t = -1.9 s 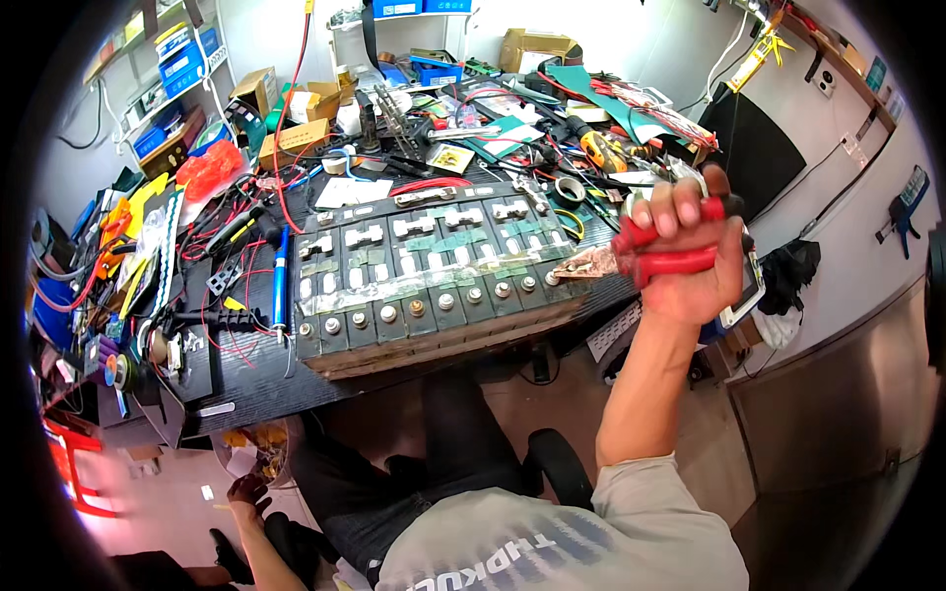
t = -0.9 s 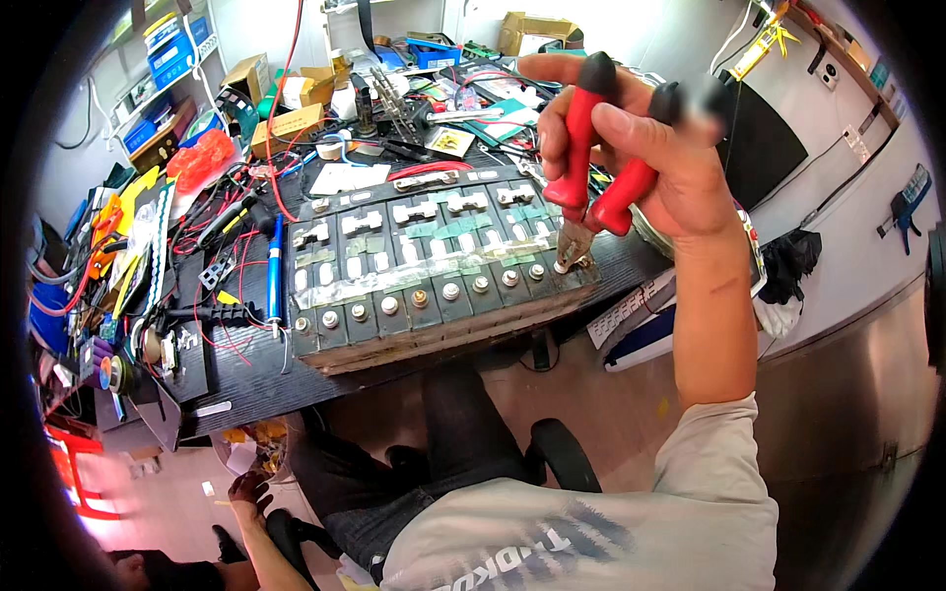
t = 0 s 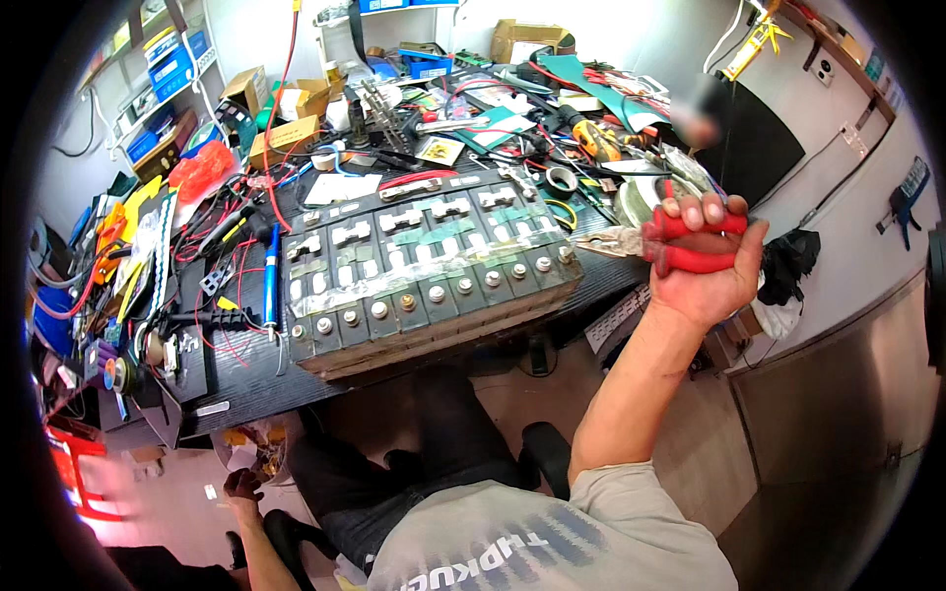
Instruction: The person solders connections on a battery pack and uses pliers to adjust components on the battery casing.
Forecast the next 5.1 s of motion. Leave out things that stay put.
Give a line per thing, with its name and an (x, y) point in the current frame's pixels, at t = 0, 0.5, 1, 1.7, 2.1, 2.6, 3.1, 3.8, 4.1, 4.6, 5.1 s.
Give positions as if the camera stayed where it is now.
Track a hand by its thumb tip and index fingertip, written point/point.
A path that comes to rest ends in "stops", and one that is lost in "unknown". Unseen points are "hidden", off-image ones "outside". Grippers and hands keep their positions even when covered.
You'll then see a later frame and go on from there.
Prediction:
red-handled pliers: (661, 242) (665, 219) (615, 185) (574, 165) (590, 163) (549, 165) (613, 198) (652, 275) (651, 277) (652, 225) (634, 197)
small metal tab scrap: (569, 248) (569, 253) (569, 253) (569, 253) (569, 253) (569, 257) (563, 256) (573, 262) (581, 263) (569, 258) (569, 258)
left hand: (244, 471)/(247, 468) (393, 456)/(397, 446) (500, 341)/(514, 320) (493, 326)/(500, 307) (496, 331)/(498, 309) (496, 328)/(501, 307) (495, 327)/(499, 306) (493, 318)/(495, 270) (495, 314)/(496, 268) (495, 316)/(499, 275) unknown
right hand: (770, 227)/(739, 204) (774, 177)/(731, 131) (674, 89)/(625, 71) (580, 51)/(539, 58) (628, 49)/(564, 57) (522, 55)/(491, 90) (688, 123)/(637, 123) (778, 318)/(748, 275) (751, 307)/(732, 274) (755, 167)/(702, 121) (716, 98)/(653, 84)

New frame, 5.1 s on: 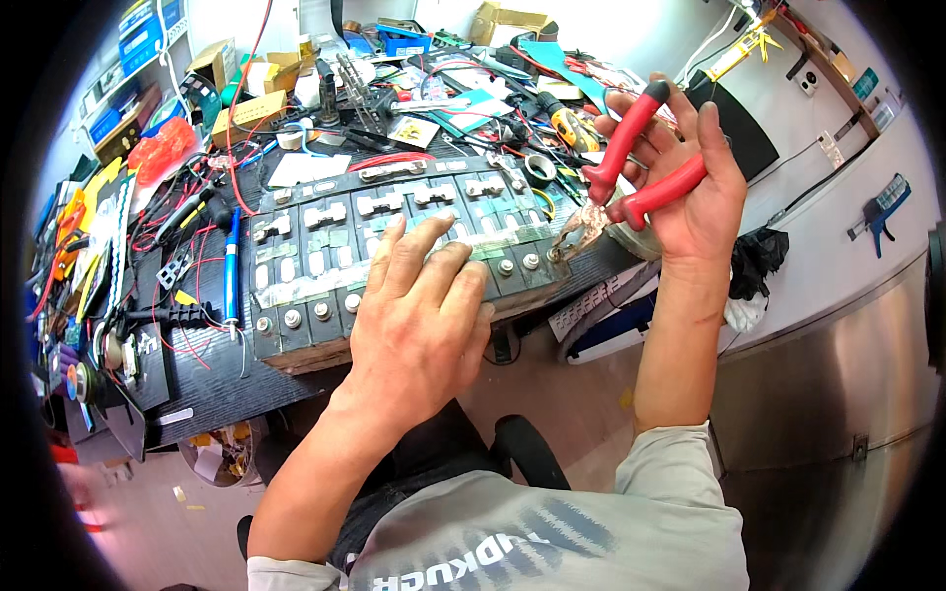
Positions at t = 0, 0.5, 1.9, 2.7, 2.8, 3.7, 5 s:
red-handled pliers: (624, 192) (630, 208) (633, 203) (663, 376) (557, 397) (296, 361) (711, 307)
small metal tab scrap: (556, 253) (556, 253) (556, 251) (518, 373) (451, 368) hidden hidden
right hand: (721, 103)/(652, 80) (752, 149)/(691, 107) (713, 127)/(682, 95) (794, 377)/(803, 294) (696, 379)/(681, 222) (164, 418)/(267, 51) (810, 316)/(797, 246)

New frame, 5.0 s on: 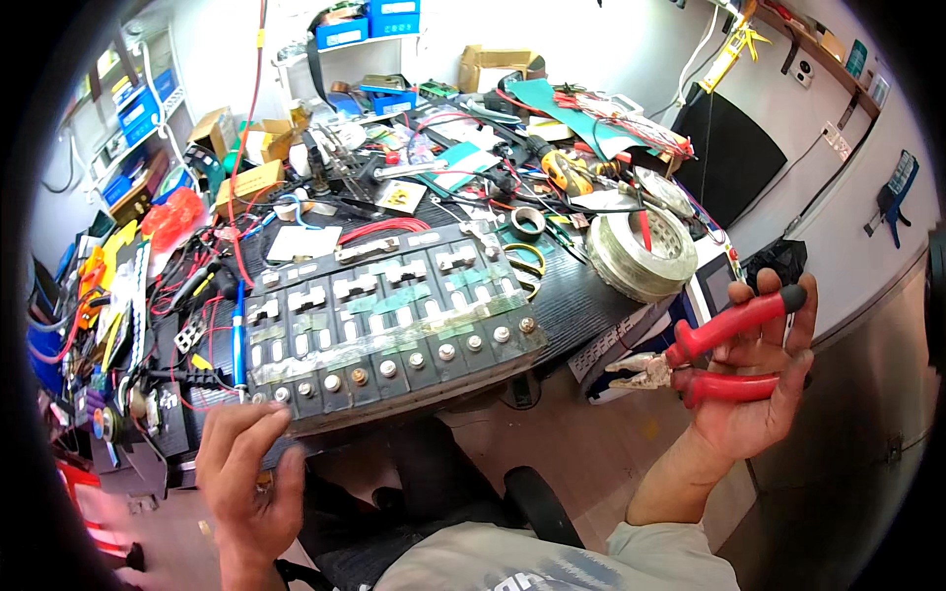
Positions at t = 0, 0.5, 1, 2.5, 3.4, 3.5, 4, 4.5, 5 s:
red-handled pliers: (702, 361) (658, 351) (580, 249) (542, 222) (554, 186) (555, 182) (497, 136) (560, 167) (585, 187)
left hand: (290, 455)/(279, 421) (242, 489)/(241, 495) (218, 526)/(221, 526) (237, 530)/(242, 530) (429, 380)/(396, 339) (430, 380)/(396, 340) (433, 387)/(402, 349) (430, 390)/(401, 347) (426, 391)/(395, 350)
right hand: (814, 361)/(800, 277) (733, 328)/(724, 252) (668, 249)/(677, 155) (591, 168)/(578, 121) (592, 109)/(582, 129) (591, 105)/(581, 124) (454, 42)/(459, 64) (612, 61)/(586, 69) (647, 100)/(649, 96)

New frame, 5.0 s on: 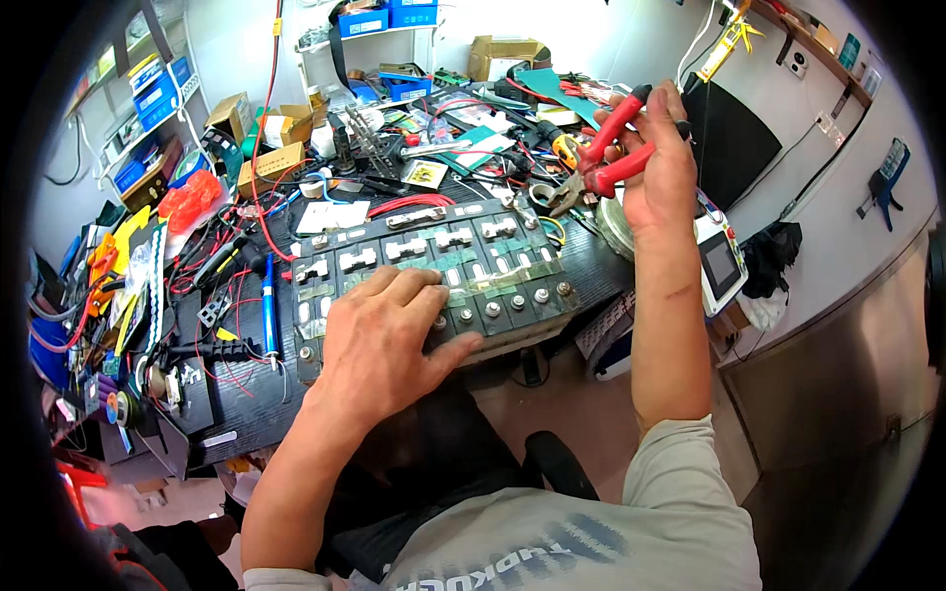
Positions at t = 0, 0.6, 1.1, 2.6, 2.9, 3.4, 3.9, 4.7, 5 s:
red-handled pliers: (602, 163) (579, 152) (583, 146) (573, 156) (571, 150) (563, 146) (562, 150) (548, 158) (566, 191)
right hand: (655, 89)/(655, 86) (602, 57)/(603, 68) (594, 56)/(590, 91) (570, 81)/(593, 71) (573, 77)/(592, 69) (551, 85)/(578, 55) (549, 87)/(595, 48) (533, 79)/(551, 82) (566, 144)/(587, 135)

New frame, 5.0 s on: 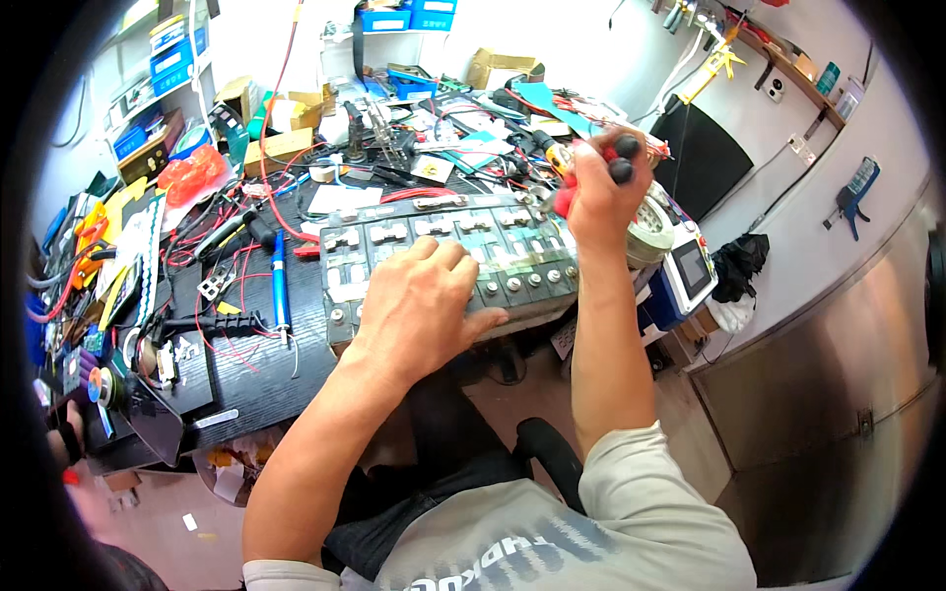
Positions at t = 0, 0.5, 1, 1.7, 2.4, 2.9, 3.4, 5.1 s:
red-handled pliers: (579, 186) (583, 153) (587, 159) (585, 180) (573, 158) (562, 146) (571, 152) (533, 138)
right hand: (582, 147)/(600, 141) (603, 87)/(610, 98) (630, 101)/(617, 101) (641, 162)/(630, 120) (601, 96)/(590, 89) (584, 77)/(561, 75) (619, 88)/(583, 71) (507, 62)/(490, 87)

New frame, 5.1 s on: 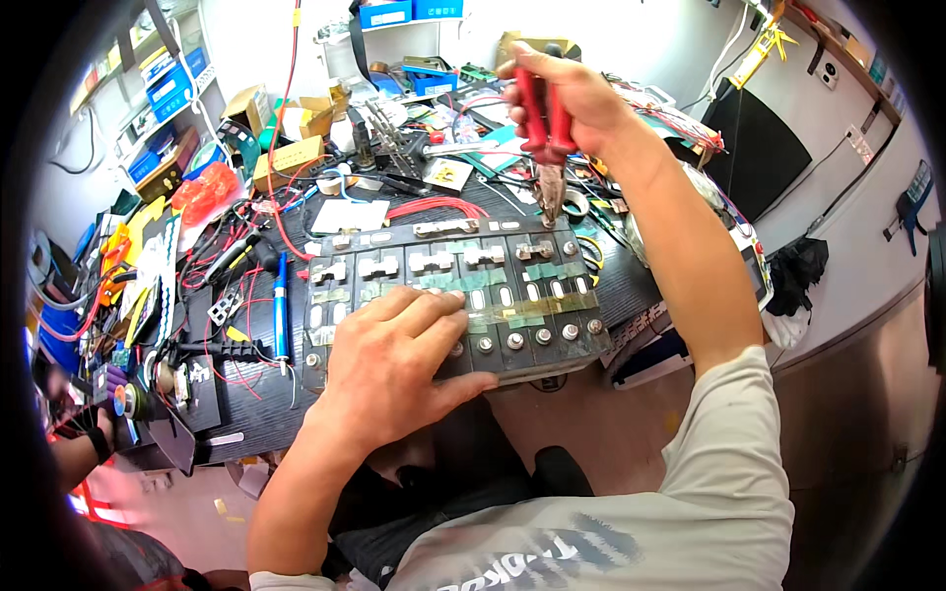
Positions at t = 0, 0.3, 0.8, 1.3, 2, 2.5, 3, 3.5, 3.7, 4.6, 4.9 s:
red-handled pliers: (548, 140) (582, 149) (582, 151) (592, 156) (575, 164) (603, 172) (608, 177) (647, 144) (620, 133) (542, 152) (560, 141)
right hand: (505, 50)/(492, 81) (615, 59)/(550, 60) (615, 52)/(558, 40) (658, 69)/(582, 54) (589, 68)/(553, 84) (673, 103)/(640, 110) (682, 125)/(652, 130) (732, 89)/(687, 80) (695, 48)/(652, 38) (501, 62)/(510, 71) (540, 41)/(541, 65)

